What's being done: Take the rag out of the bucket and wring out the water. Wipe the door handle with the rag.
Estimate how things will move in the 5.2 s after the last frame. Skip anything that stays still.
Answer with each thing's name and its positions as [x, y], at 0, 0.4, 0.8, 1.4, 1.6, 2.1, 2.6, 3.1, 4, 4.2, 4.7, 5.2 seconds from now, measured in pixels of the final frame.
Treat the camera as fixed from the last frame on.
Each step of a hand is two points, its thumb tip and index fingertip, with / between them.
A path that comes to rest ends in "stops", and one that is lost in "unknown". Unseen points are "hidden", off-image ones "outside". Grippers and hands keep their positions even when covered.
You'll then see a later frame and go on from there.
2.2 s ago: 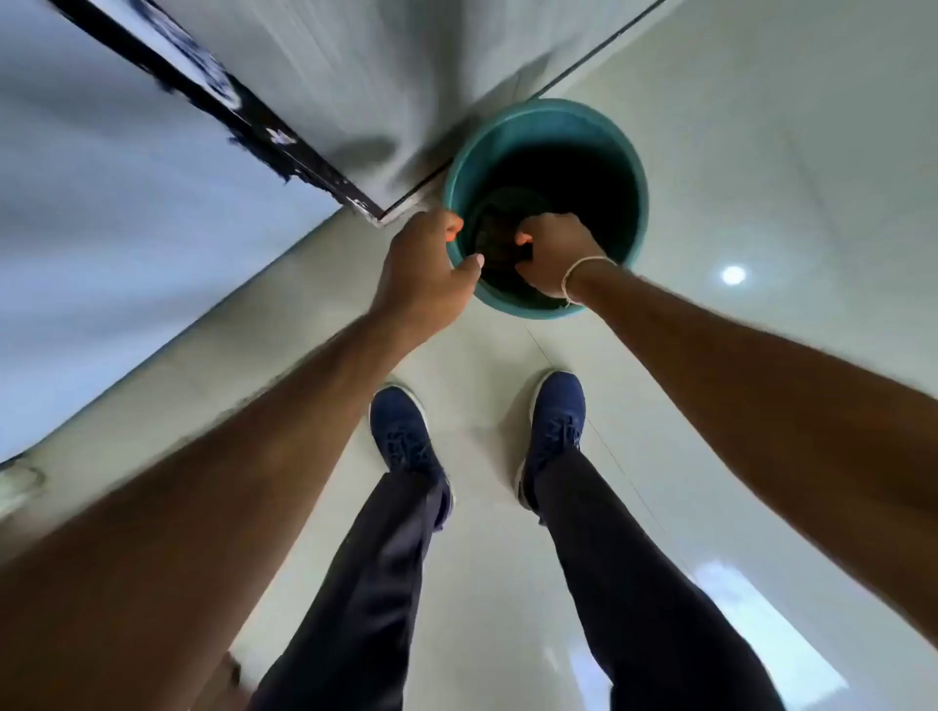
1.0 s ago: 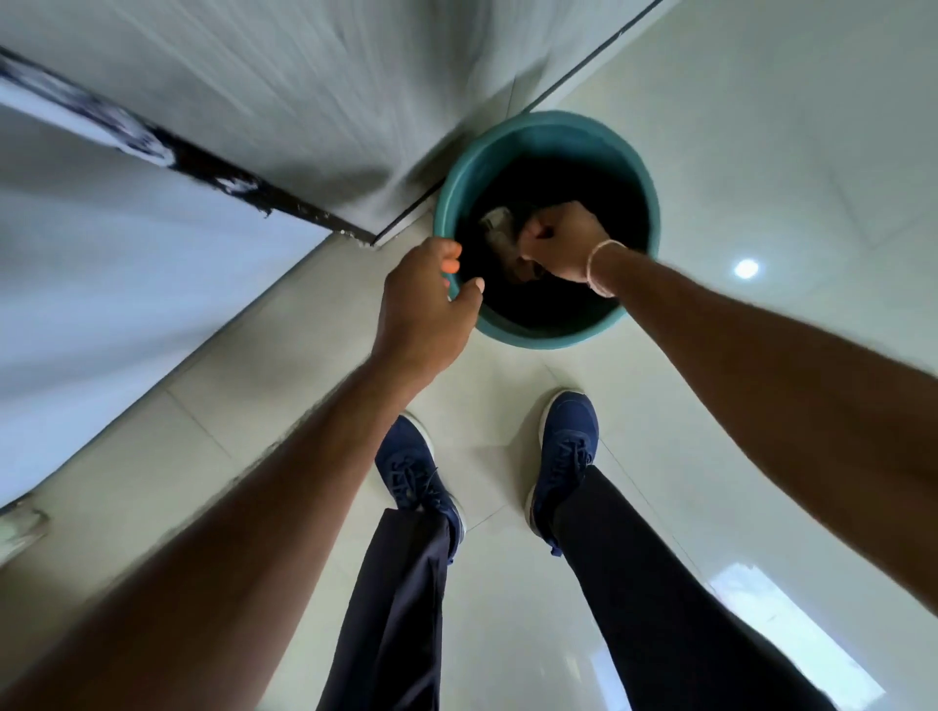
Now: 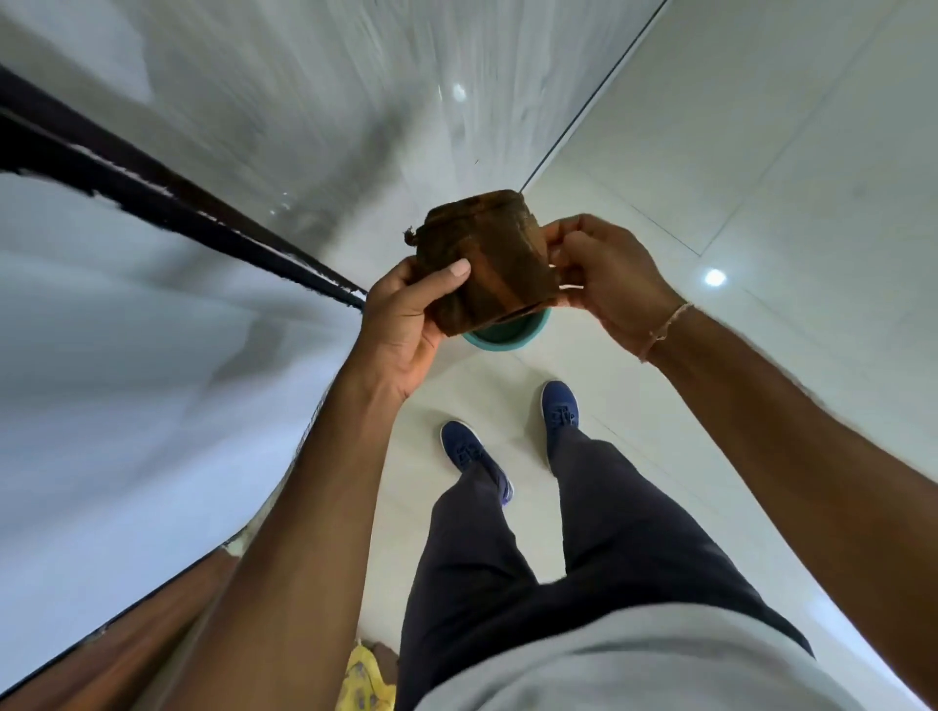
brown rag: [484, 261] [436, 342] [446, 367] [413, 553] [305, 698] outside outside outside outside outside outside outside
left hand: [468, 278]/[461, 262] [401, 280]/[440, 295] [439, 364]/[404, 348] [374, 532]/[323, 513] [296, 639]/[252, 640] outside outside outside outside outside outside outside
right hand: [558, 259]/[538, 251] [418, 395]/[451, 291] [463, 329]/[449, 325] [422, 479]/[401, 455] [342, 644]/[330, 623] outside outside outside outside outside outside outside

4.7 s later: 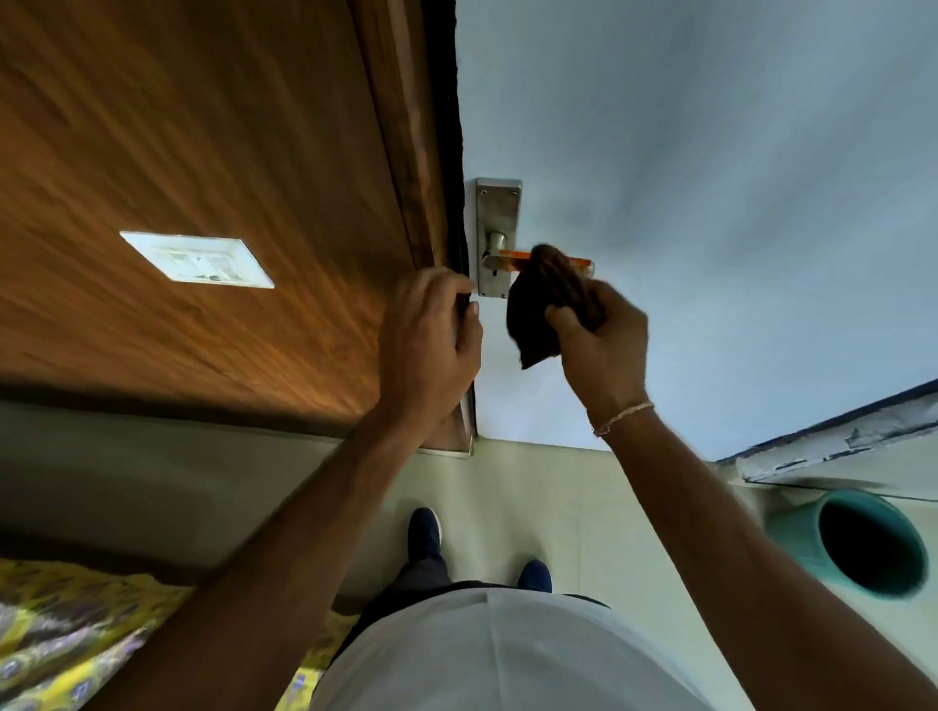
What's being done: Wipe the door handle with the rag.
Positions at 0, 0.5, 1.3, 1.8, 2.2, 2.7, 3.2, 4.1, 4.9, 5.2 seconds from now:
brown rag: [544, 302] [504, 241] [534, 246] [566, 246] [549, 245] [559, 252] [513, 239] [504, 262] [574, 272] [567, 328]
left hand: [471, 305]/[469, 289] [445, 274]/[415, 197] [446, 284]/[414, 211] stops
right hand: [559, 314]/[557, 288] [488, 294]/[502, 249] [533, 264]/[525, 231] [561, 265]/[560, 240] [547, 261]/[547, 235] [554, 270]/[555, 239] [501, 259]/[491, 244] [519, 262]/[522, 236] [574, 288]/[576, 268] [584, 318]/[575, 323]

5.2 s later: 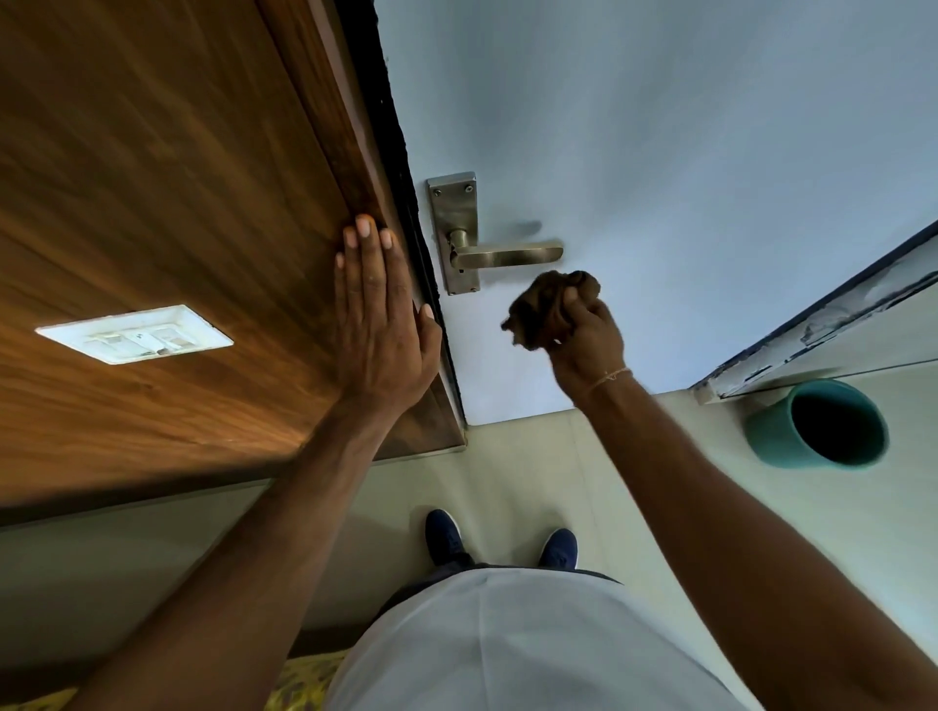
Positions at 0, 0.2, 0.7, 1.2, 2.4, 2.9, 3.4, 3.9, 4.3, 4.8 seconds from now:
brown rag: [548, 308] [493, 291] [478, 266] [485, 258] [550, 248] [547, 244] [460, 261] [446, 259] [449, 260] [465, 249]
right hand: [564, 294]/[554, 301] [508, 295]/[496, 283] [481, 296]/[487, 248] [486, 282]/[481, 264] [535, 258]/[535, 240] [551, 268]/[543, 229] [480, 266]/[451, 235] [460, 260]/[439, 247] [457, 249]/[447, 266] [479, 265]/[464, 230]

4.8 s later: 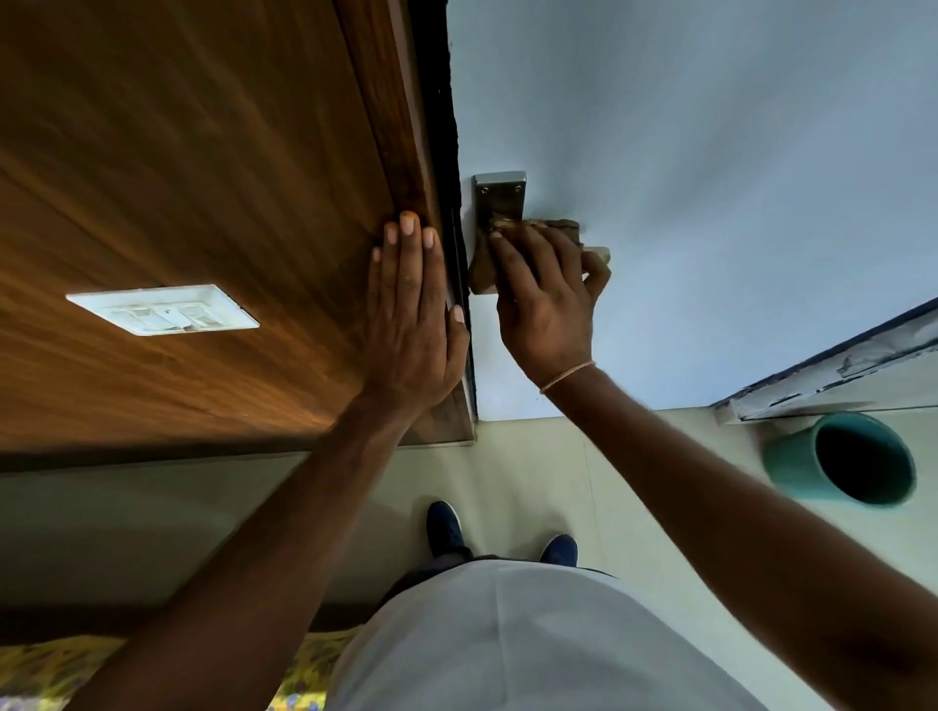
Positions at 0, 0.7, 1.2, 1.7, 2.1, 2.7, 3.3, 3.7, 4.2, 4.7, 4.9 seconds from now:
brown rag: [506, 252] [503, 258] [509, 256] [578, 260] [582, 292] [576, 274] [506, 274] [495, 278] [588, 267] [491, 258] [515, 243]
right hand: [519, 270]/[507, 232] [520, 258]/[487, 241] [521, 263]/[526, 241] [586, 263]/[579, 236] [585, 281]/[578, 281] [584, 287]/[585, 253] [501, 292]/[498, 254] [502, 298]/[503, 267] [593, 285]/[601, 247] [482, 270]/[475, 263] [470, 280]/[470, 284]

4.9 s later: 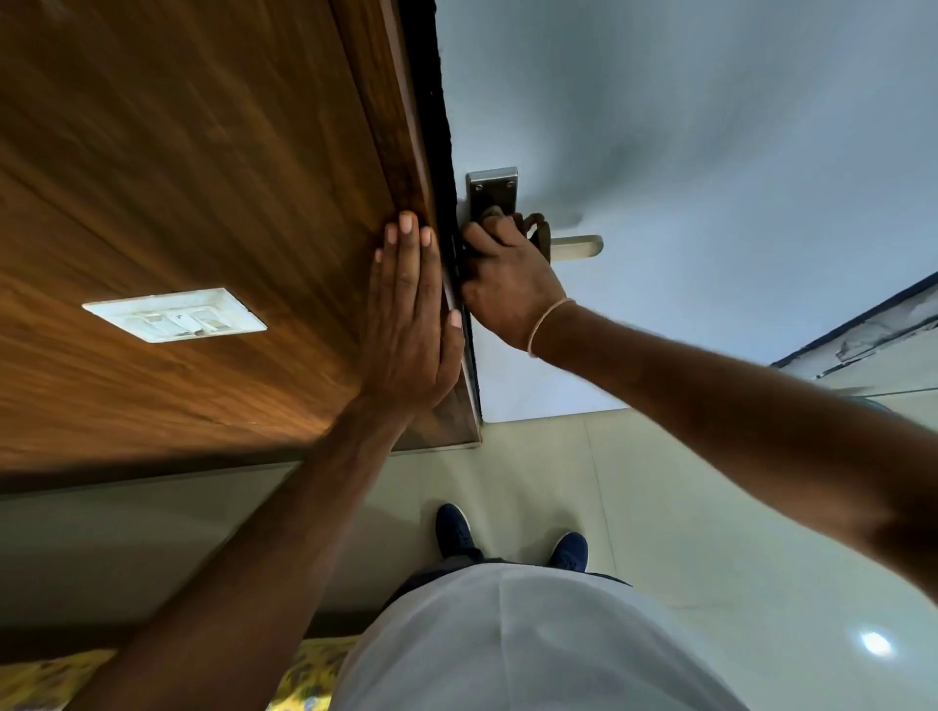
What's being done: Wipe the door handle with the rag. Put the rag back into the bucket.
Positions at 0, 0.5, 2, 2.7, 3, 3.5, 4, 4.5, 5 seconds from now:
brown rag: [510, 237] [496, 256] [516, 268] [611, 292] [629, 333] [588, 352] [547, 347] [665, 356] [915, 441]
left hand: [448, 301]/[417, 231] [450, 299]/[413, 231] [451, 307]/[417, 234] [527, 334]/[518, 261] [559, 295]/[576, 299] [574, 327]/[567, 330] [540, 326]/[537, 326] [646, 366]/[657, 377] [908, 426]/[889, 432]
right hand: [468, 274]/[469, 279] [479, 271]/[474, 275] [512, 293]/[522, 247] [625, 296]/[640, 279] [666, 342]/[650, 322] [626, 359]/[606, 341] [568, 358]/[569, 326] [678, 387]/[671, 388] [904, 456]/outside

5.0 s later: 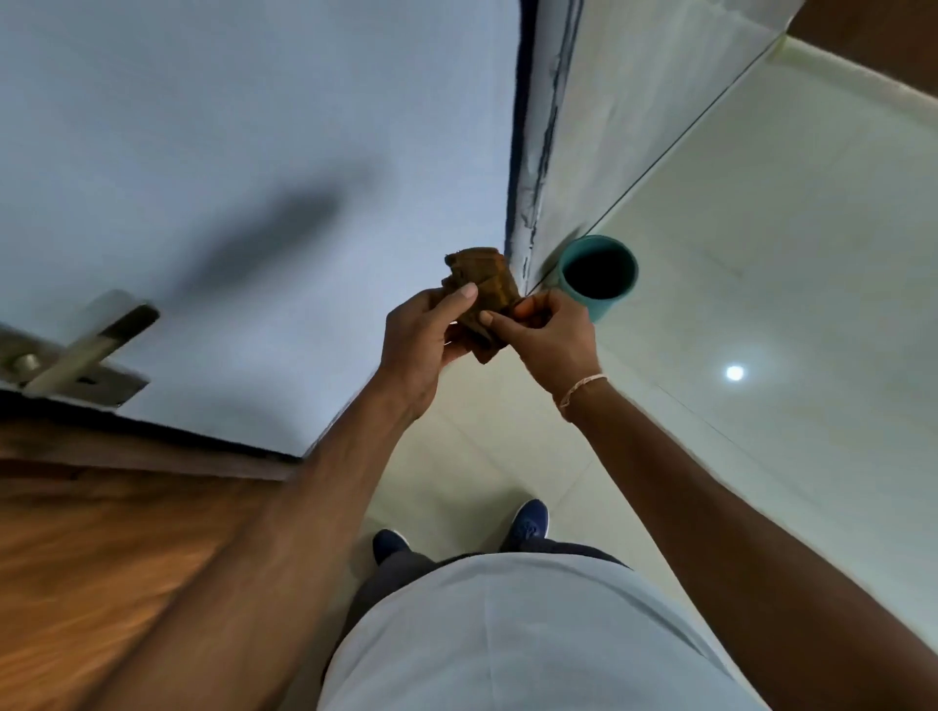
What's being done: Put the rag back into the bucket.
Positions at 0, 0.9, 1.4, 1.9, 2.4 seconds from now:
brown rag: [482, 296] [659, 155] [689, 123] [695, 118] [638, 217]
left hand: [466, 292]/[473, 299] [636, 139]/[640, 147] [676, 112]/[687, 116] [677, 107]/[692, 112] [612, 218]/[607, 224]
right hand: [482, 312]/[519, 319] [697, 135]/[689, 140] [689, 127]/[689, 125] [692, 130]/[689, 128] [646, 219]/[642, 217]

